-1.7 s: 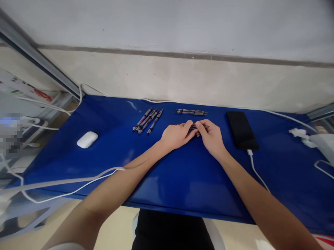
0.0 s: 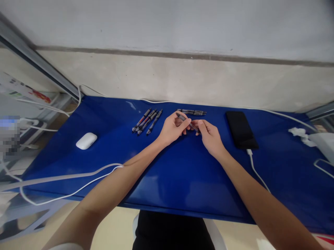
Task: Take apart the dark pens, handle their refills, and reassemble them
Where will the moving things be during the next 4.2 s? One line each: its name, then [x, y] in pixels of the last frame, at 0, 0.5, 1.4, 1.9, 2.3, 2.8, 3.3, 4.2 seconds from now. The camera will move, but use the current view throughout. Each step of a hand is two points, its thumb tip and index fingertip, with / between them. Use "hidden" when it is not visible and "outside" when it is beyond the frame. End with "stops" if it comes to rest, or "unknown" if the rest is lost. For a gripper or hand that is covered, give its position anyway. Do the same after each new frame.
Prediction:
dark gray pen: [187, 122] [191, 121] [209, 123] stops
left hand: [193, 119]/[187, 120] [189, 113]/[187, 126] [199, 130]/[191, 141] stops
right hand: [199, 120]/[191, 124] [208, 116]/[203, 119] [231, 113]/[210, 126] [229, 111]/[213, 125] [228, 111]/[212, 124] stops

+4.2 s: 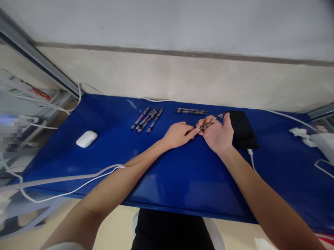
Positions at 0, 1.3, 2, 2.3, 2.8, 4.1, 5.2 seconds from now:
right hand: [230, 109]/[211, 122] [224, 110]/[208, 123] [228, 109]/[213, 123] [229, 110]/[215, 124] [225, 113]/[219, 126] stops

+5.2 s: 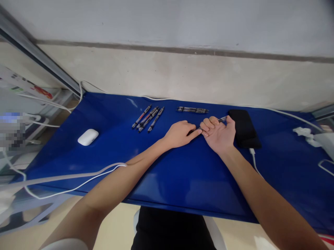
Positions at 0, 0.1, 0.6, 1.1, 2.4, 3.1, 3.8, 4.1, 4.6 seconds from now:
dark gray pen: [219, 122] [219, 122] [215, 123] [215, 123] [212, 122] [196, 119] [185, 115] [174, 106] [159, 99]
left hand: [203, 132]/[190, 137] [203, 132]/[190, 138] [202, 132]/[190, 137] [202, 132]/[190, 137] [201, 129]/[191, 136] [187, 114]/[183, 124] [185, 112]/[181, 118] [179, 111]/[179, 119] [163, 103]/[163, 110]
right hand: [227, 113]/[221, 126] [227, 113]/[221, 126] [227, 114]/[221, 126] [227, 114]/[220, 126] [228, 109]/[213, 118] [206, 116]/[205, 119] [190, 127]/[189, 124] stops

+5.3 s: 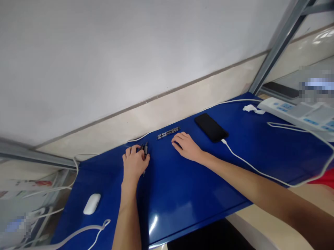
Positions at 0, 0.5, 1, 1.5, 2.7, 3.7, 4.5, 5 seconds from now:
dark gray pen: [142, 148] [141, 153] [140, 158] stops
dark gray pen: [169, 134] [170, 137] [170, 142] [171, 147] [174, 148] [172, 146] stops
left hand: [147, 155]/[144, 160] [146, 152]/[141, 158] [167, 149]/[166, 145] [170, 150]/[169, 147] [172, 150]/[172, 150] [170, 149]/[170, 146] [173, 149]/[171, 147] [174, 150]/[172, 146]
right hand: [174, 143]/[172, 144] [177, 137]/[174, 135] [177, 140]/[174, 137] [173, 147]/[170, 146] [173, 143]/[175, 147] [174, 144]/[171, 143] [173, 146]/[169, 144] [172, 148]/[168, 145]

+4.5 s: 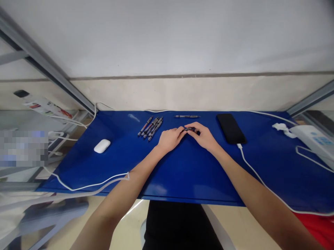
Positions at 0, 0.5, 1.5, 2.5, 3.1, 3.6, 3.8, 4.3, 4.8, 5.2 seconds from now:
dark gray pen: [186, 130] [185, 131] [177, 131] [179, 134] [173, 130] [172, 129] stops
gray pen grip section: [196, 131] [195, 131] [204, 124] [195, 125] [205, 125] [214, 126] stops
left hand: [187, 133]/[184, 131] [187, 134]/[185, 130] [186, 127]/[176, 138] [189, 132]/[179, 139] [179, 123]/[174, 135] [177, 121]/[171, 133] stops
right hand: [189, 130]/[185, 127] [188, 131]/[184, 127] [200, 121]/[197, 122] [189, 128]/[192, 138] [194, 122]/[194, 131] [195, 122]/[194, 133] [192, 125]/[192, 130] stops

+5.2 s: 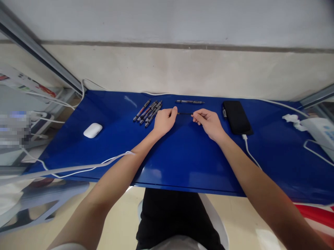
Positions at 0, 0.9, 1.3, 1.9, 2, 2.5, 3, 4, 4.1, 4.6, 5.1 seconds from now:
dark gray pen: [170, 115] [171, 115] [172, 115] [172, 115] [171, 115] [175, 119] [181, 124] stops
thin pen refill: [185, 114] [186, 114] [187, 114] [188, 114] [187, 114] [189, 116] [190, 117] [193, 119] [193, 119] hidden hidden
left hand: [178, 106]/[169, 119] [178, 107]/[170, 120] [179, 107]/[171, 120] [179, 107]/[170, 120] [179, 107]/[171, 120] [183, 112]/[177, 124] [192, 124]/[180, 128] [192, 121]/[179, 128] stops
right hand: [194, 112]/[192, 118] [194, 112]/[193, 117] [196, 110]/[194, 119] [196, 110]/[195, 121] [195, 111]/[194, 118] [198, 109]/[195, 120] [190, 116]/[190, 128] [197, 115]/[195, 111] [197, 116]/[194, 112] [193, 119]/[187, 117] [192, 121]/[186, 120]

